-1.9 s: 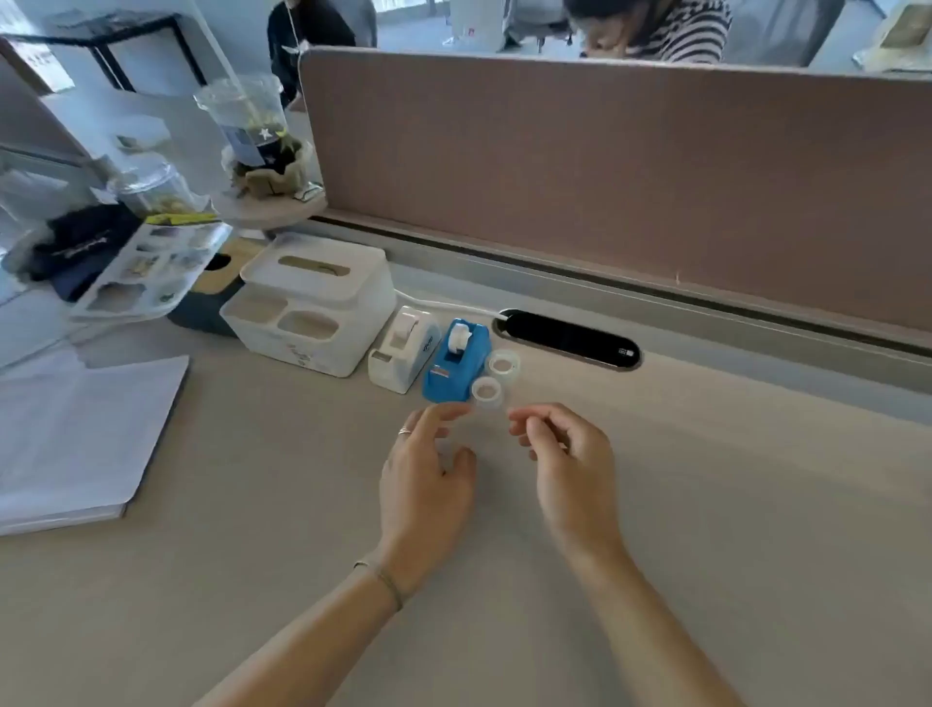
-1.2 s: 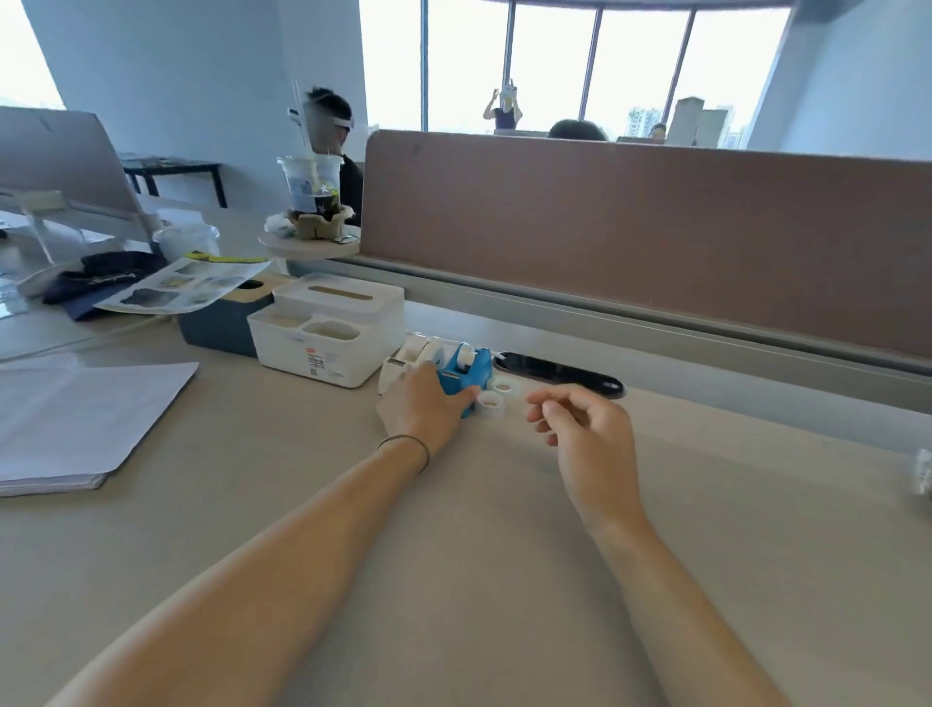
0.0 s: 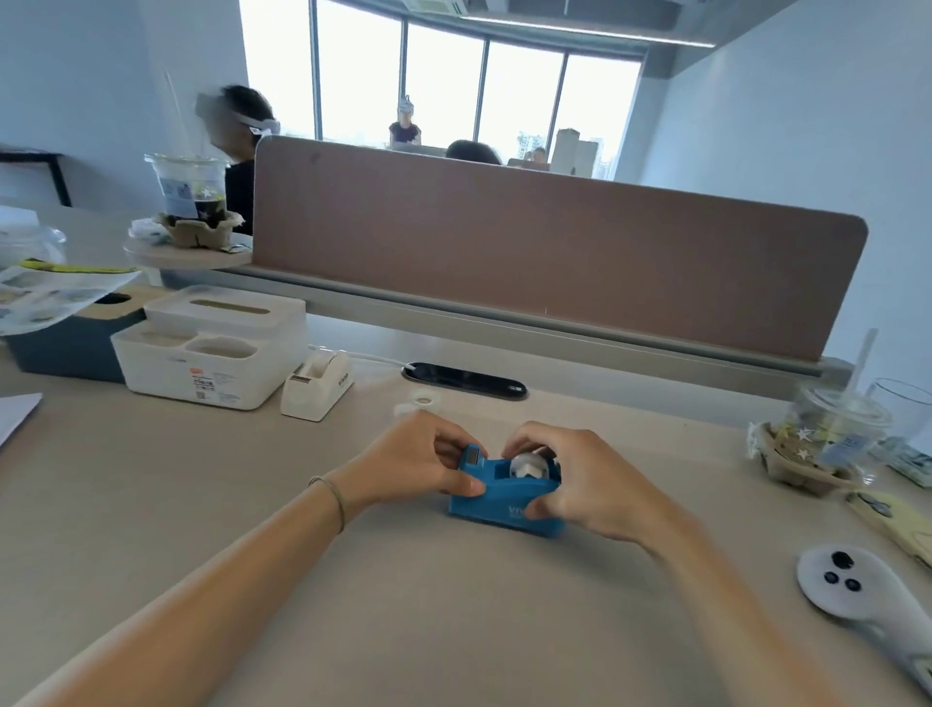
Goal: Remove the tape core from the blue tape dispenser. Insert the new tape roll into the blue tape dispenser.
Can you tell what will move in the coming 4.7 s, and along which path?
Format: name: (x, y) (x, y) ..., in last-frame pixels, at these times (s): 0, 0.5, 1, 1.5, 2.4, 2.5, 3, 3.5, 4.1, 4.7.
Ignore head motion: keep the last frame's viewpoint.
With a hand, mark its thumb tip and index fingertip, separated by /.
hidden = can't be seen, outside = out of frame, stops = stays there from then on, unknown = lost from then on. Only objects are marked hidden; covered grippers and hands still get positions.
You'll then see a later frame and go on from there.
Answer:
empty white tape core ring: (530, 465) (533, 461) (535, 456) (490, 432) (424, 459) (417, 462) (383, 476) stops
small white plastic spindle: (530, 469) (533, 465) (536, 461) (495, 432) (490, 447) (484, 446) (470, 404) (483, 402) (478, 383) (480, 397)
clear tape roll: (406, 413) (406, 413) (406, 413) (406, 413) (406, 413) (406, 413) (409, 428) (395, 423) (467, 392) (475, 397)
left hand: (478, 487)/(482, 457) (479, 496)/(483, 467) (500, 480)/(502, 428) (499, 426)/(495, 412) (398, 457)/(410, 453) (392, 462)/(403, 455) (414, 435)/(417, 431) (401, 430)/(412, 429) (455, 383)/(461, 375) (475, 390)/(474, 383)
right hand: (526, 513)/(505, 462) (521, 464)/(501, 468) (539, 436)/(514, 438) (507, 451)/(486, 411) (490, 452)/(493, 445) (483, 453)/(488, 447) (469, 410)/(476, 402) (482, 407)/(487, 399) (476, 388)/(480, 378) (471, 404)/(476, 395)

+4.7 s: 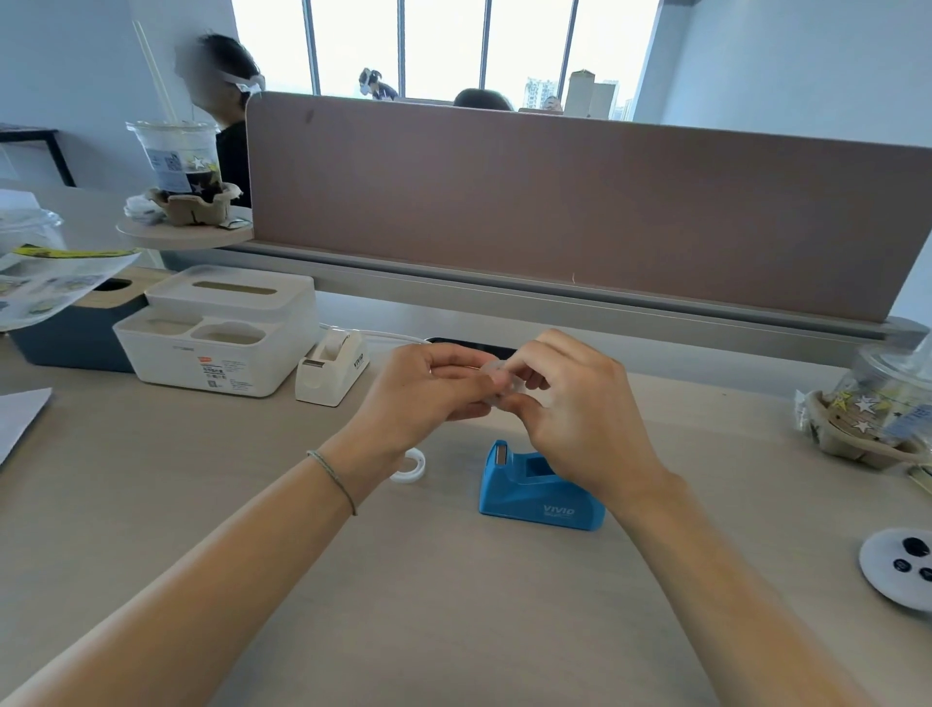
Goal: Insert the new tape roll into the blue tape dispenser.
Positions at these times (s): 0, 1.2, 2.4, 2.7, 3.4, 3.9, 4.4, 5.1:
small white plastic spindle: (508, 382) (517, 376) (518, 384) (524, 377) (532, 393) (525, 399) (557, 426) (568, 450)
clear tape roll: (501, 379) (515, 373) (518, 381) (524, 375) (532, 390) (522, 396) (559, 423) (569, 444)
left hand: (502, 375)/(500, 365) (479, 353)/(481, 353) (468, 350)/(469, 393) (459, 336)/(480, 383) (523, 400)/(521, 367) (526, 405)/(520, 381) (529, 424)/(545, 422) (506, 420)/(523, 414)
right hand: (498, 389)/(503, 379) (504, 370)/(512, 355) (508, 383)/(513, 311) (521, 367)/(531, 303) (530, 358)/(509, 368) (524, 408)/(518, 371) (558, 436)/(553, 396) (569, 448)/(558, 421)

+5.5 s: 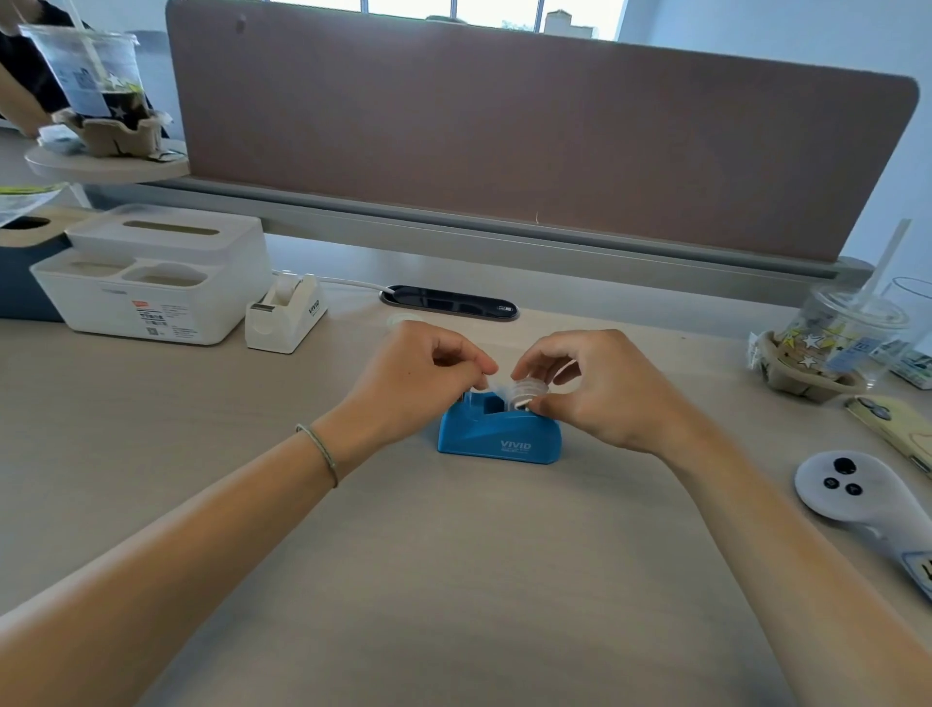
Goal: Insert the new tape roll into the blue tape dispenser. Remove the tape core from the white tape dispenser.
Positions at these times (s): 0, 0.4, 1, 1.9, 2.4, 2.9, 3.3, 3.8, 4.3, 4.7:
blue tape dispenser: (498, 433) (498, 433) (498, 433) (498, 428) (497, 429) (504, 423) (602, 358) (672, 351) (681, 352) (668, 347)
small white plastic spindle: (526, 401) (522, 405) (520, 406) (517, 404) (518, 407) (524, 399) (620, 337) (690, 329) stops
clear tape roll: (527, 394) (520, 397) (521, 398) (517, 397) (518, 398) (524, 392) (620, 329) (687, 326) stops
left hand: (470, 365)/(496, 367) (486, 375)/(497, 369) (478, 372)/(494, 361) (435, 388)/(438, 374) (444, 404)/(447, 376) (473, 426)/(470, 388) (567, 366)/(561, 332) (648, 346)/(632, 321) (651, 352)/(633, 318) (570, 339)/(579, 327)
right hand: (526, 400)/(513, 376) (529, 383)/(519, 376) (530, 380)/(516, 385) (522, 420)/(486, 379) (521, 431)/(484, 374) (531, 446)/(524, 392) (622, 374)/(628, 319) (699, 375)/(732, 317) (704, 373)/(716, 320) (656, 336)/(636, 297)

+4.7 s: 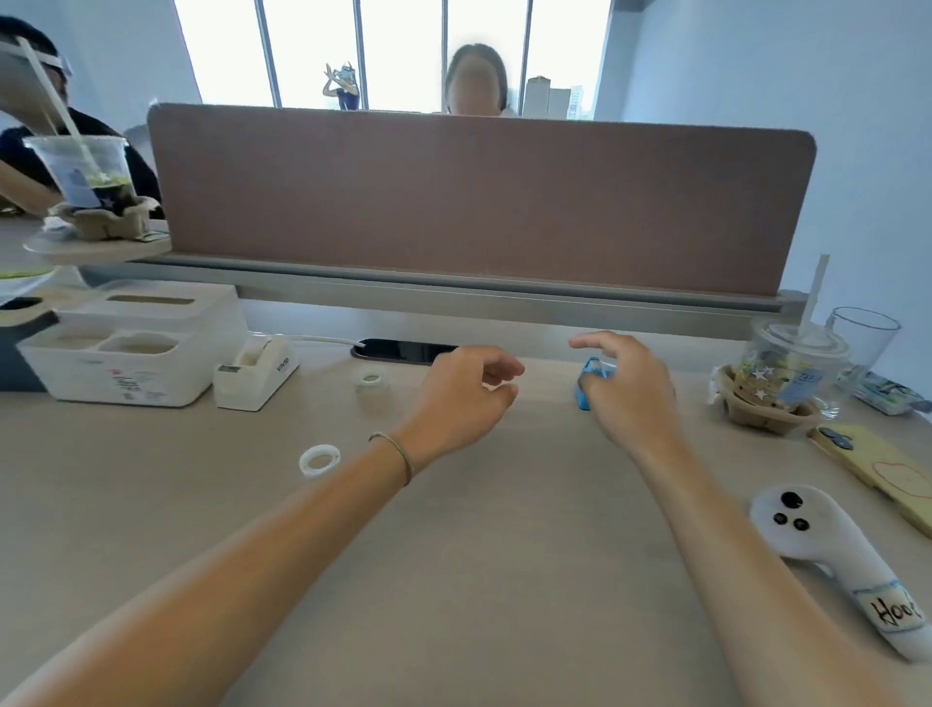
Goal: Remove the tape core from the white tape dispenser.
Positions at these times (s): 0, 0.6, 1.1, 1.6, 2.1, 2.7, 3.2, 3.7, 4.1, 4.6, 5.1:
white tape dispenser: (256, 375) (256, 375) (249, 371) (313, 373) (465, 459) (488, 481) stops
empty white tape core ring: hidden hidden hidden (310, 351) (478, 427) (507, 448) (506, 436) (451, 399) (426, 390) (396, 418) (388, 441)
small white plastic spindle: hidden hidden hidden (323, 354) (485, 435) (510, 457) (511, 442) (465, 405) (443, 388) (442, 397) (441, 400)
left hand: (510, 384)/(520, 372) (234, 356)/(225, 355) (250, 375)/(208, 385) (286, 374)/(274, 356) (439, 459)/(434, 427) (459, 485)/(456, 447) (459, 481)/(455, 445) (443, 409)/(453, 392) (428, 393)/(435, 375) (403, 414)/(414, 403) (400, 450)/(403, 438)
right hand: (591, 376)/(571, 340) (350, 376)/(315, 358) (348, 387)/(318, 379) (379, 378)/(347, 345) (495, 470)/(469, 409) (509, 484)/(481, 457) (505, 432)/(484, 427) (470, 390)/(462, 374) (435, 390)/(438, 377) (442, 397)/(446, 392) (446, 391)/(438, 387)

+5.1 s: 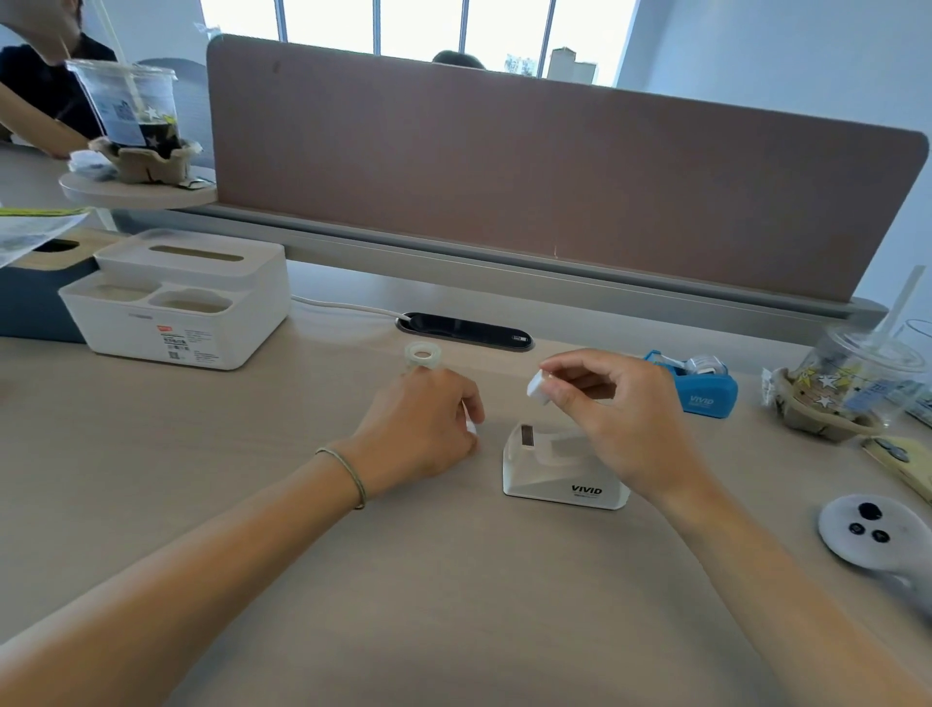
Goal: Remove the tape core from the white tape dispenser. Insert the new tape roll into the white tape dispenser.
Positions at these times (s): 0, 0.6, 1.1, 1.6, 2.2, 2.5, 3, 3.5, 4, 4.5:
yellowish clear tape roll: (422, 356) (432, 349) (472, 321) (507, 319) (508, 342) (509, 351) (507, 351) (514, 353) (524, 334) (519, 348)
empty white tape core ring: (470, 423) (492, 438) stops
small white plastic spindle: (539, 386) (540, 346) (535, 338) (522, 324) (521, 342) (519, 352) (510, 352) (518, 354) (528, 333) (525, 347)
left hand: (475, 432)/(478, 420) (429, 357)/(426, 352) (457, 317)/(461, 327) (483, 301)/(497, 322) (499, 353)/(510, 340) (497, 365)/(511, 351) (504, 356)/(506, 347) (513, 361)/(511, 345) (489, 324)/(498, 313) (481, 325)/(491, 329)
right hand: (544, 377)/(536, 373) (551, 328)/(531, 334) (542, 327)/(534, 331) (519, 326)/(526, 313) (518, 345)/(524, 334) (521, 357)/(525, 348) (502, 360)/(516, 325) (504, 366)/(516, 351) (522, 345)/(522, 345) (534, 353)/(513, 359)

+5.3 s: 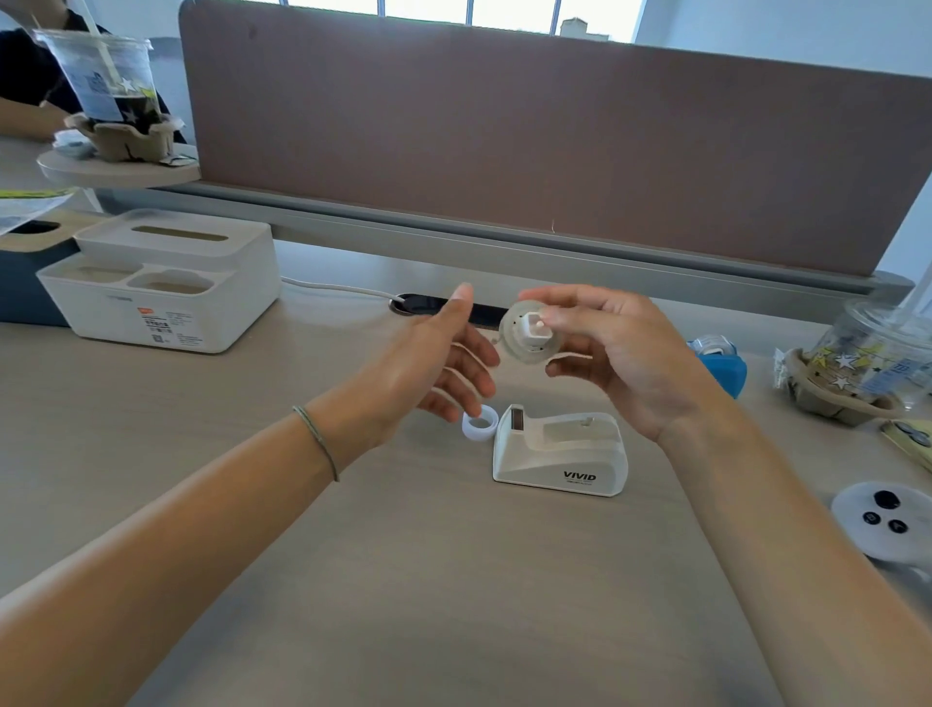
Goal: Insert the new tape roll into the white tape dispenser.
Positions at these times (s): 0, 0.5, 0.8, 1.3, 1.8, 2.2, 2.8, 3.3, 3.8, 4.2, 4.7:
yellowish clear tape roll: (532, 331) (532, 331) (578, 381) (598, 417) (591, 418) (580, 425) stops
small white plastic spindle: (536, 328) (533, 331) (579, 384) (599, 425) (594, 426) (587, 433) (578, 440) stops
left hand: (467, 290)/(492, 368) (492, 327)/(497, 365) (522, 367)/(518, 405) (562, 377)/(554, 406) (546, 392)/(539, 416) (551, 403)/(540, 431) (556, 392)/(549, 421) (508, 368)/(516, 392) (537, 385)/(544, 408) (594, 391)/(544, 433) (555, 382)/(539, 412)
right hand: (541, 318)/(521, 304) (527, 348)/(526, 303) (569, 401)/(565, 356) (589, 430)/(588, 393) (586, 428)/(589, 396) (587, 421)/(589, 410) (587, 420)/(572, 416) (576, 413)/(568, 397) (575, 408)/(579, 416) (580, 406)/(578, 420) (559, 445)/(554, 398)

